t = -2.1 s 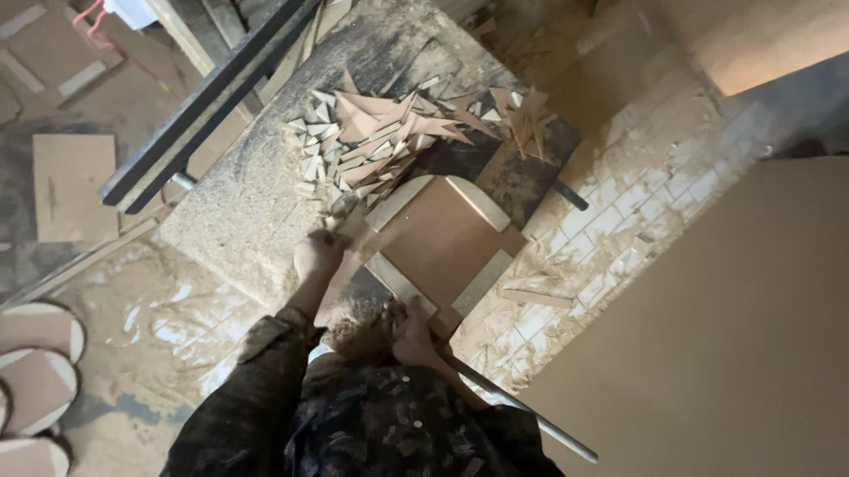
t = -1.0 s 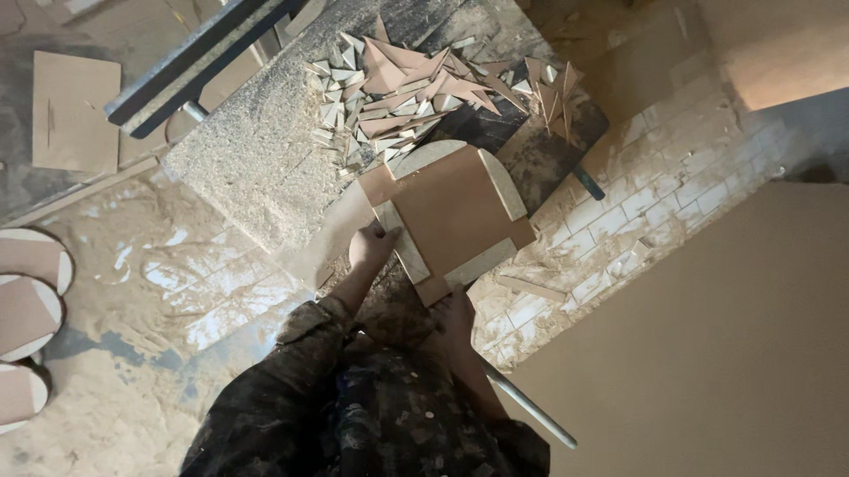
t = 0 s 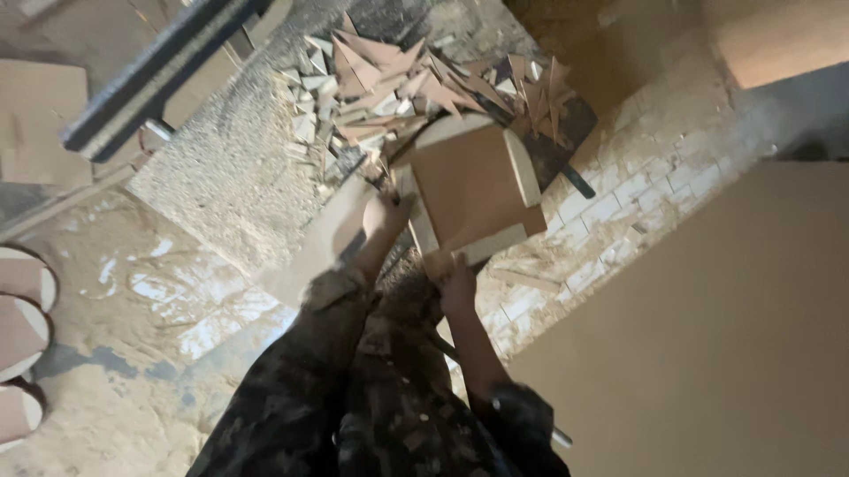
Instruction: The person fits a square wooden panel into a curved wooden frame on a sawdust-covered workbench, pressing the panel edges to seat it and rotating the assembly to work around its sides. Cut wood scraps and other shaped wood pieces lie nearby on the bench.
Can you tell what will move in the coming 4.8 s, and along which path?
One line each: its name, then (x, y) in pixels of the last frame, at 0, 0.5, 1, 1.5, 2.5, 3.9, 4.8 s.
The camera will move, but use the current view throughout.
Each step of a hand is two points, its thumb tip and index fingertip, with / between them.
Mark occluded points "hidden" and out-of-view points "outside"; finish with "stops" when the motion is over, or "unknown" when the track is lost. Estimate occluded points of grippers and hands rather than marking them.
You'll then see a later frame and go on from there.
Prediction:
brown wooden panel with pale edge strips: (467, 189) (440, 222) (440, 218) (443, 214) (459, 205) (445, 216) (447, 217)
left hand: (416, 192)/(400, 204) (382, 237)/(373, 241) (385, 221)/(373, 234) (393, 225)/(385, 238) (404, 221)/(393, 236) (386, 224)/(371, 237) (388, 224)/(373, 239)
right hand: (465, 251)/(452, 246) (435, 285)/(421, 293) (430, 273)/(417, 272) (426, 267)/(407, 266) (428, 251)/(408, 250) (447, 265)/(428, 268) (447, 266)/(432, 267)

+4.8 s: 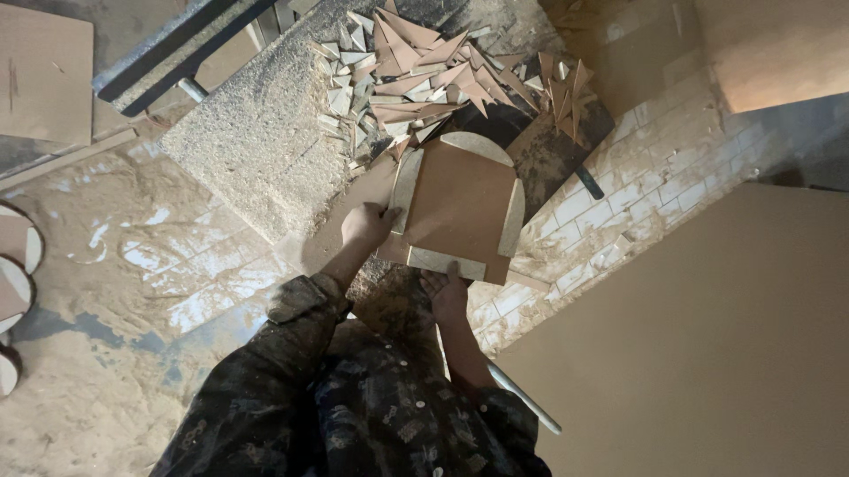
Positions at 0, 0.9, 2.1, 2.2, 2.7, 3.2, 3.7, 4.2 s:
left hand: (400, 210)/(383, 224) (403, 221)/(381, 234) (391, 209)/(377, 221) (394, 202)/(377, 212) (393, 190)/(377, 205) (395, 181)/(373, 194) (410, 244)/(402, 257) (403, 225)/(394, 235)
right hand: (455, 256)/(439, 257) (459, 250)/(437, 251) (443, 252)/(420, 251) (444, 250)/(421, 246) (436, 244)/(414, 239) (450, 265)/(430, 259) (439, 264)/(411, 257) (427, 269)/(405, 265)

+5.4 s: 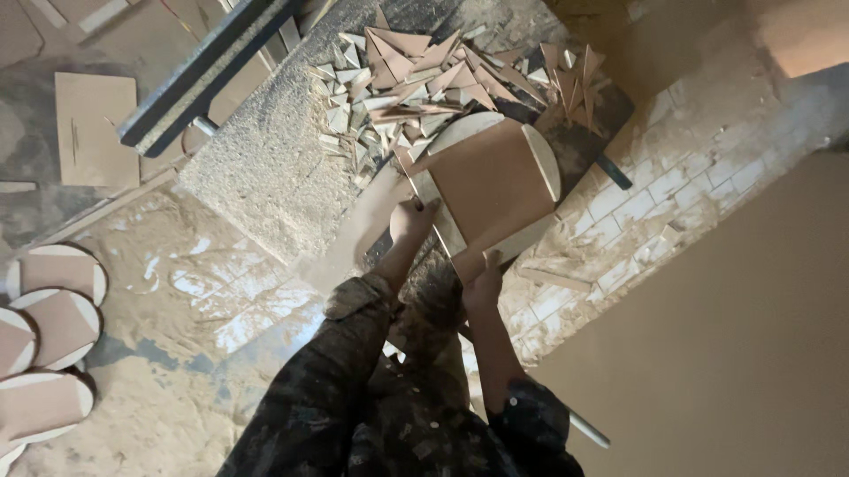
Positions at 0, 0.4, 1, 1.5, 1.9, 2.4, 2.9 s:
brown wooden panel with pale edge strips: (487, 189) (466, 209) (466, 209) (467, 210) (477, 198) (476, 205) (470, 217)
left hand: (440, 201)/(427, 215) (419, 223)/(410, 239) (418, 216)/(404, 229) (423, 234)/(410, 248) (429, 213)/(415, 228) (423, 219)/(411, 234) (417, 229)/(404, 244)
right hand: (502, 246)/(484, 237) (482, 265)/(465, 258) (476, 269)/(456, 257) (473, 272)/(451, 257) (470, 256)/(451, 240) (461, 263)/(449, 254) (491, 267)/(479, 261)

